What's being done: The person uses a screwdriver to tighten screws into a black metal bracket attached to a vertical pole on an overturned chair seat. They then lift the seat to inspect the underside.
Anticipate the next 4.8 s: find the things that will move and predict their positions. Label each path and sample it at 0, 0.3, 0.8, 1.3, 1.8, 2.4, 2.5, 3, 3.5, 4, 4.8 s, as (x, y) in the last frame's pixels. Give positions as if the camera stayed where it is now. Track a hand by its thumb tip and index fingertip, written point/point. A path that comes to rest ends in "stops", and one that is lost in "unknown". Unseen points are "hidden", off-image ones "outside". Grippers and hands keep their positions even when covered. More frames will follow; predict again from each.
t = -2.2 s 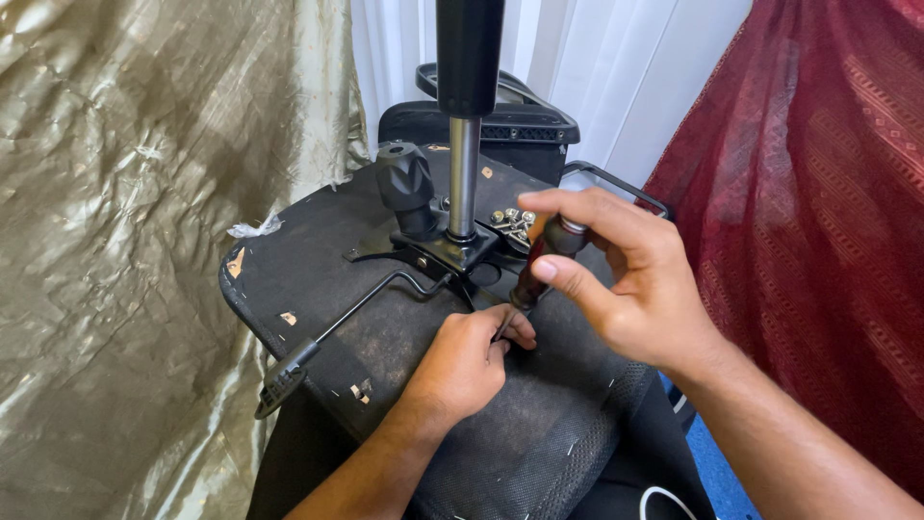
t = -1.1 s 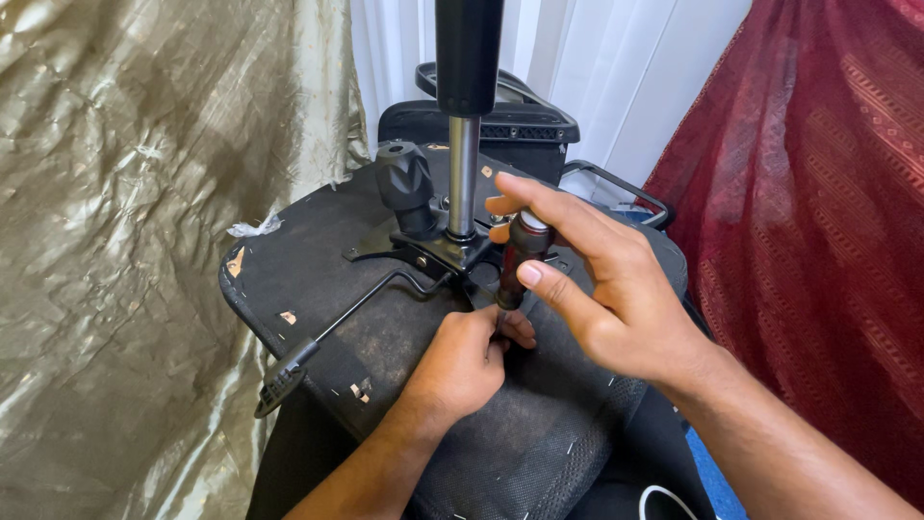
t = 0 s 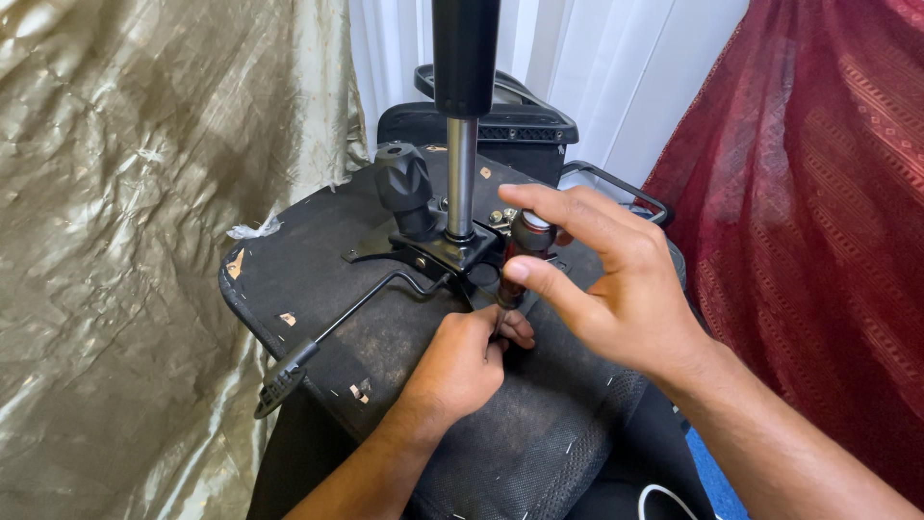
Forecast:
right hand: (516, 269)/(510, 191) (521, 269)/(508, 188) (532, 265)/(515, 189) (526, 262)/(521, 197) (511, 267)/(512, 202) (511, 268)/(511, 207) (518, 261)/(512, 202) (519, 273)/(510, 213) (519, 278)/(501, 197) (525, 268)/(504, 189) (525, 267)/(509, 199)

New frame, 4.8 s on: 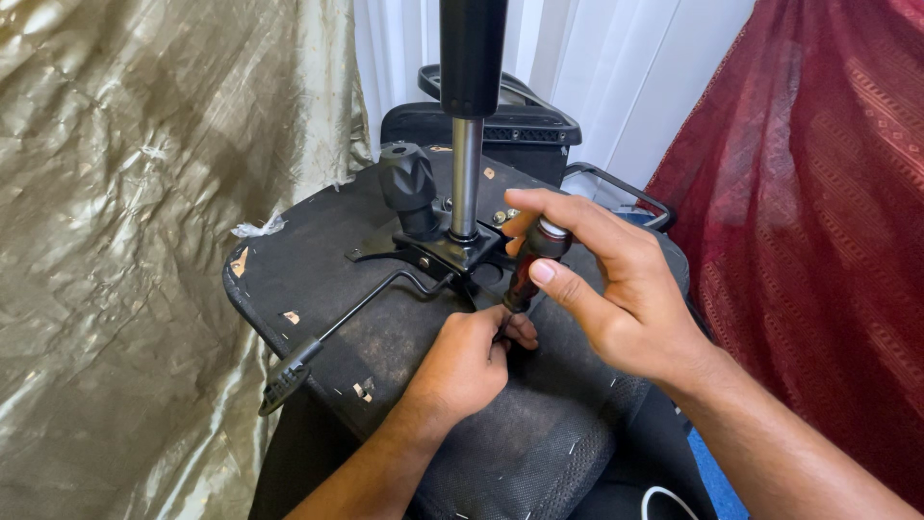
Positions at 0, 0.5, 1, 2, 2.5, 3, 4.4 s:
right hand: (530, 267)/(515, 200) (547, 257)/(530, 197) (531, 266)/(539, 205) (534, 266)/(522, 193) (528, 265)/(517, 192) (514, 273)/(524, 213) (525, 266)/(518, 192)

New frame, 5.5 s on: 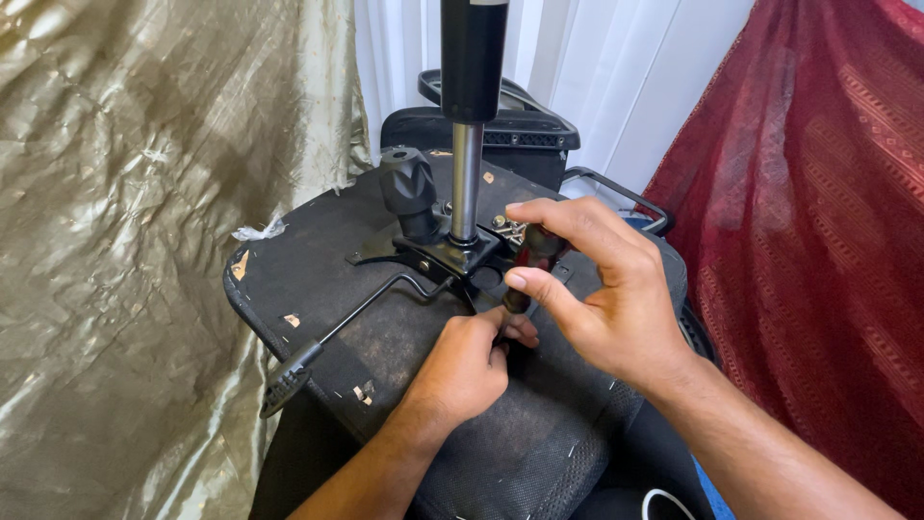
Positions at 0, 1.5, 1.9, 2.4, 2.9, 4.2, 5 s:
left hand: (501, 346)/(527, 333) (499, 344)/(527, 334) (493, 347)/(525, 333) (496, 346)/(526, 333) (495, 347)/(525, 336) (497, 337)/(528, 306) (492, 344)/(522, 315)
right hand: (514, 275)/(519, 213) (521, 285)/(510, 223) (519, 279)/(518, 221) (530, 283)/(522, 222) (525, 285)/(511, 218) (520, 278)/(529, 208) (542, 255)/(538, 187)

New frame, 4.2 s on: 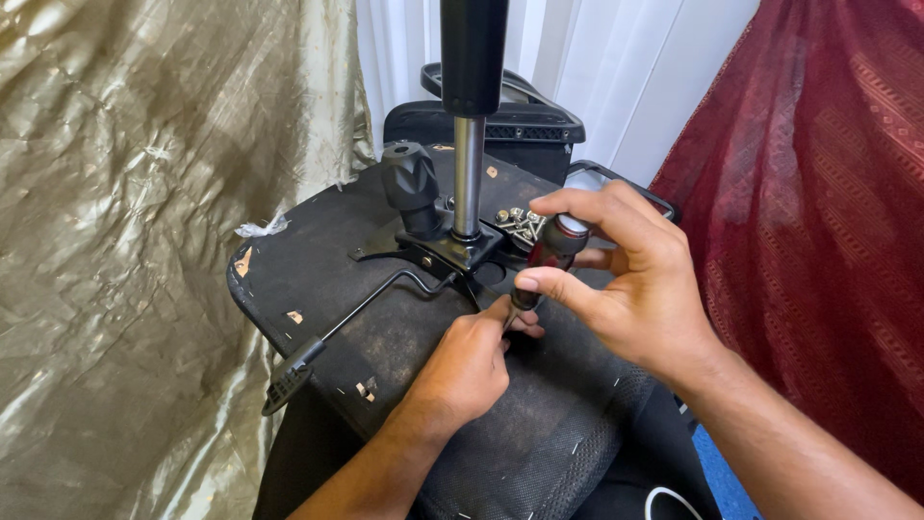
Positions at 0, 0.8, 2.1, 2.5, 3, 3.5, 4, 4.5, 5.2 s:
right hand: (524, 275)/(533, 205) (546, 252)/(542, 183) (542, 249)/(544, 171) (527, 261)/(535, 202) (548, 252)/(535, 181) (551, 245)/(534, 184) (542, 243)/(538, 189) (512, 274)/(533, 221) (550, 257)/(537, 182)

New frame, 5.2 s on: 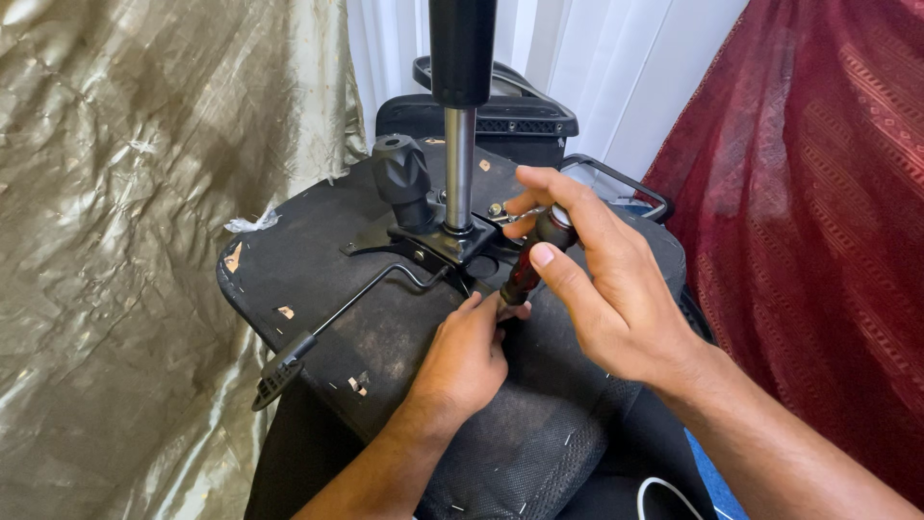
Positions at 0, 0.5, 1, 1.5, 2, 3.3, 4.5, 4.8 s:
right hand: (543, 252)/(529, 176) (530, 274)/(510, 186) (507, 272)/(529, 209) (532, 259)/(524, 199) (526, 265)/(506, 187) (527, 257)/(516, 189) (520, 259)/(519, 177) (526, 253)/(525, 181)

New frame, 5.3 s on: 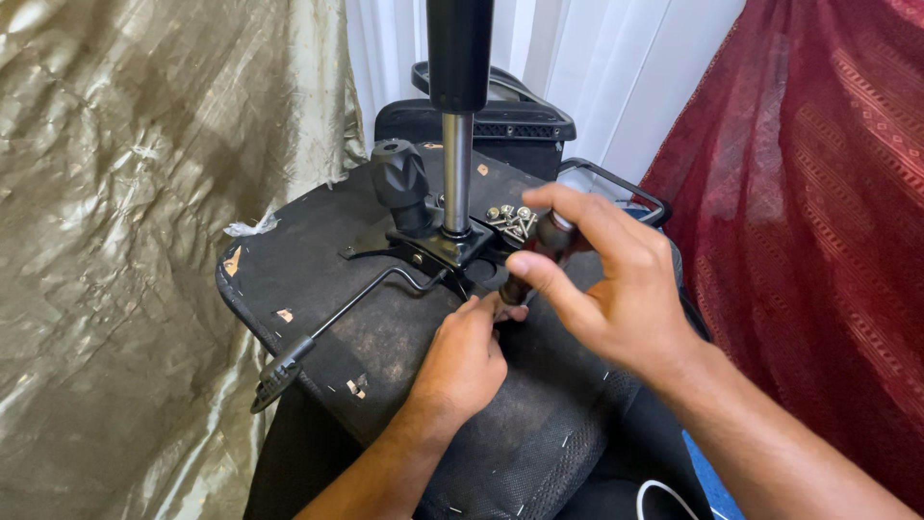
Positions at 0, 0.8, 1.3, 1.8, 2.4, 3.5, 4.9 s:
right hand: (518, 259)/(532, 196) (532, 264)/(515, 182) (530, 262)/(520, 162) (515, 267)/(517, 181) (529, 254)/(526, 176) (519, 267)/(510, 179) (525, 276)/(510, 183)

